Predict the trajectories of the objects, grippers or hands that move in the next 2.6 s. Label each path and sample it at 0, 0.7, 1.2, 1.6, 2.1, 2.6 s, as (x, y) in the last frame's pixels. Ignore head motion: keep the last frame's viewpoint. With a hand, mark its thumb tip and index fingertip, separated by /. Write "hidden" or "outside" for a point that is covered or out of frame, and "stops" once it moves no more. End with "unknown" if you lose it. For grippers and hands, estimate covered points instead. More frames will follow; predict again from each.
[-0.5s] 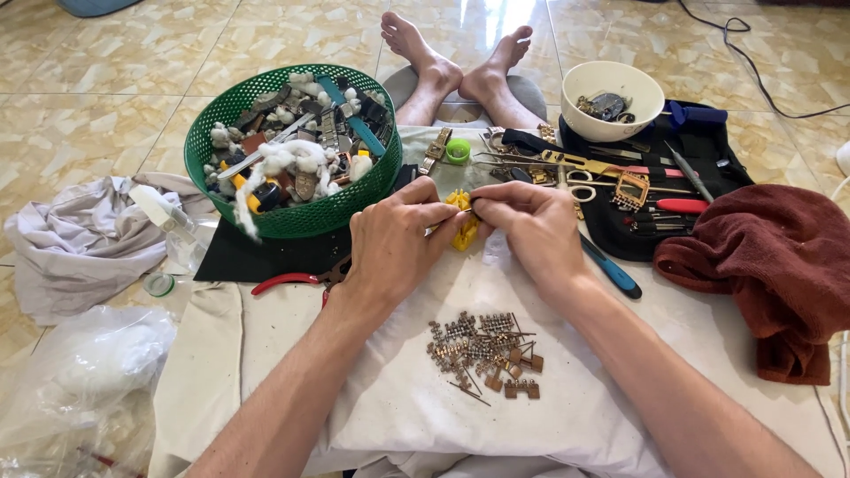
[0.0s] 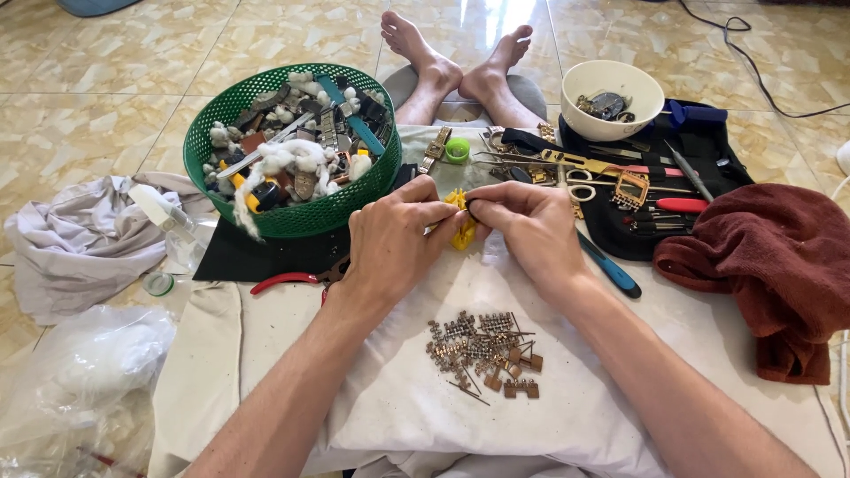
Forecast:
small dark watch part: (470, 207) (494, 198) (488, 199) (485, 199) (500, 192) (492, 198)
right hand: (468, 207)/(461, 189) (500, 196)/(492, 182) (495, 198)/(487, 183) (491, 198)/(484, 183) (506, 192)/(498, 178) (502, 202)/(489, 190)

